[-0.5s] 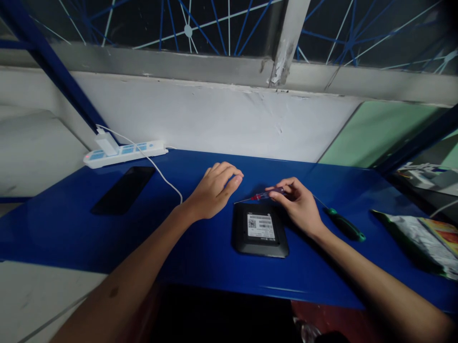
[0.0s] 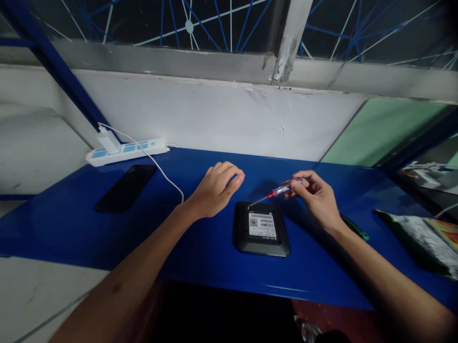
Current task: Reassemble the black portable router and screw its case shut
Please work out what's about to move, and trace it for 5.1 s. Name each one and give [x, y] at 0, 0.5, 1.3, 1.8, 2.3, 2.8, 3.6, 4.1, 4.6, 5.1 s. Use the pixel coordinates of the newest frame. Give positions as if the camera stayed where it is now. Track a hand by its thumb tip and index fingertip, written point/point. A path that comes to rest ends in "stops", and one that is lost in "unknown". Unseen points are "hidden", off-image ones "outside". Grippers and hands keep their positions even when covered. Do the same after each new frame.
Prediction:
screwdriver with clear and red handle: [275, 193] [272, 206] [271, 205] [298, 185] [297, 187] stops
left hand: [241, 176]/[244, 181] [244, 182]/[246, 187] [250, 192]/[250, 195] [256, 259]/[262, 210] [252, 260]/[261, 204] [257, 260]/[262, 202] [257, 258]/[262, 202] stops
right hand: [290, 182]/[293, 178] [284, 191]/[284, 187] [282, 191]/[283, 187] [309, 167]/[310, 163] [307, 170]/[308, 164] [304, 174]/[305, 164] [304, 177]/[304, 166] [301, 178]/[304, 164] [311, 177]/[304, 161] [304, 176]/[305, 166]

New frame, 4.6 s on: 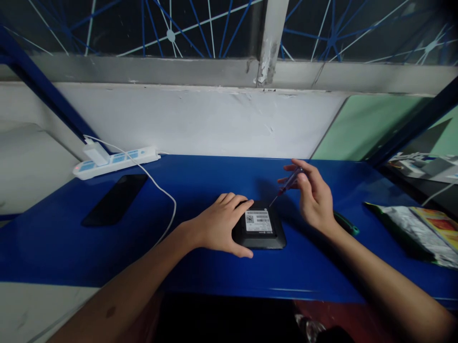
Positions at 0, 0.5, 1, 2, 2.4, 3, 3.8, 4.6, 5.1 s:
black portable router with white label: [258, 225] [259, 225] [258, 225] [258, 224] [259, 224] [253, 212] stops
screwdriver with clear and red handle: [284, 188] [286, 189] [286, 187] [284, 185] [285, 187] [282, 195] stops
left hand: [253, 259]/[256, 203] [252, 258]/[256, 203] [251, 258]/[255, 203] [250, 257]/[254, 203] [251, 257]/[255, 203] [248, 241]/[249, 193] stops
right hand: [298, 176]/[291, 161] [292, 175]/[292, 165] [288, 176]/[296, 166] [297, 173]/[293, 162] [288, 176]/[291, 163] [286, 181]/[289, 164] [288, 181]/[288, 169] [295, 180]/[285, 166] [289, 180]/[287, 172]

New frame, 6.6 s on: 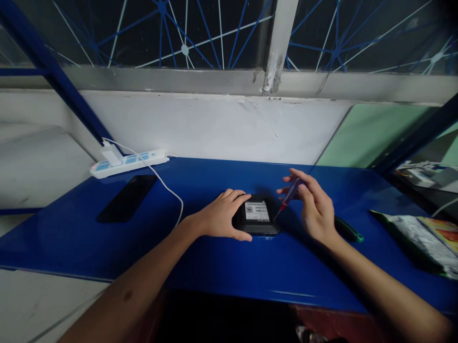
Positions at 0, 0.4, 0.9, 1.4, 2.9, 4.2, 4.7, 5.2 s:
black portable router with white label: [257, 215] [257, 215] [262, 218] [266, 222] stops
screwdriver with clear and red handle: [286, 201] [285, 201] [284, 198] [271, 204] stops
left hand: [252, 245]/[253, 197] [251, 244]/[253, 197] [258, 249]/[258, 200] [264, 256]/[264, 203] stops
right hand: [299, 186]/[289, 172] [291, 189]/[288, 176] [297, 187]/[305, 169] [280, 199]/[284, 181] [284, 198]/[279, 179] [286, 196]/[279, 177] [283, 195]/[277, 180] [278, 196]/[276, 178]

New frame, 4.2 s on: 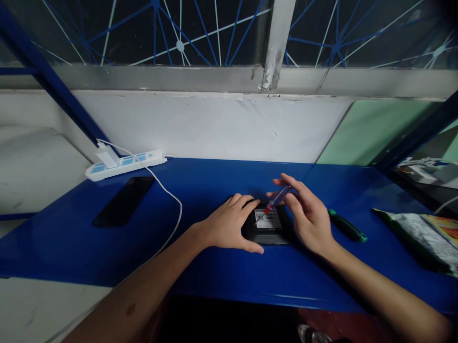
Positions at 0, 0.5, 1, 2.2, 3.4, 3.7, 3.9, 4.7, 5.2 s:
screwdriver with clear and red handle: [272, 206] [272, 207] [272, 207] [291, 186] stops
right hand: [288, 197]/[280, 177] [284, 195]/[278, 180] [279, 196]/[277, 178] [294, 178]/[301, 163] [303, 176]/[304, 166] [300, 178]/[302, 165] stops

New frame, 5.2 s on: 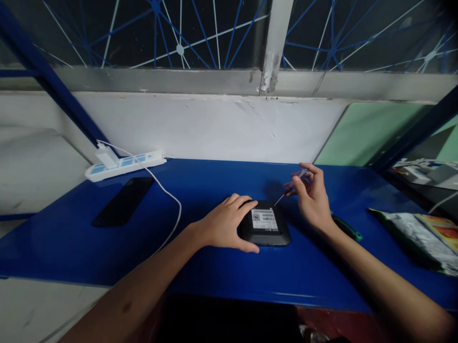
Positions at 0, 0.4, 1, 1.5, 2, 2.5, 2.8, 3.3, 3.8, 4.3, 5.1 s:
black portable router with white label: [265, 223] [265, 224] [265, 224] [263, 223] [258, 217] stops
screwdriver with clear and red handle: [290, 189] [290, 188] [291, 189] [295, 186] [285, 199] stops
left hand: [260, 258]/[261, 203] [259, 257]/[260, 203] [259, 258]/[259, 203] [257, 253]/[258, 202] [252, 245]/[253, 197] stops
right hand: [294, 179]/[299, 165] [294, 177]/[299, 168] [296, 176]/[300, 167] [300, 174]/[310, 159] [285, 187]/[290, 171] [290, 183]/[291, 177] [296, 181]/[290, 173] [298, 181]/[290, 174] [290, 184]/[289, 177] [300, 181]/[288, 175] [292, 183]/[288, 176]

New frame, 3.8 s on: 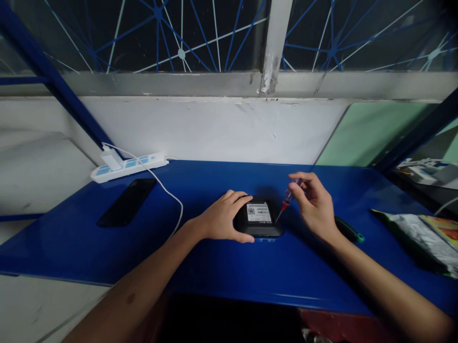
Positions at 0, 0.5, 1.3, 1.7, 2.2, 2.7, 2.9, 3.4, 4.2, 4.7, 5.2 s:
black portable router with white label: [259, 216] [259, 217] [259, 217] [259, 217] [259, 217] [258, 217] [259, 217] [266, 224] stops
screwdriver with clear and red handle: [288, 201] [287, 202] [287, 201] [287, 202] [287, 201] [286, 201] [288, 200] [271, 205] stops
left hand: [252, 244]/[254, 198] [252, 245]/[254, 198] [251, 243]/[254, 198] [254, 246]/[254, 198] [254, 246]/[254, 198] [254, 246]/[253, 198] [254, 246]/[254, 198] [262, 255]/[262, 204] stops
right hand: [290, 184]/[289, 178] [299, 182]/[288, 175] [292, 183]/[288, 176] [289, 184]/[288, 178] [291, 185]/[287, 175] [291, 186]/[287, 175] [292, 186]/[292, 171] [278, 197]/[282, 181] [278, 202]/[279, 185] [277, 202]/[279, 185] [278, 198]/[279, 187]

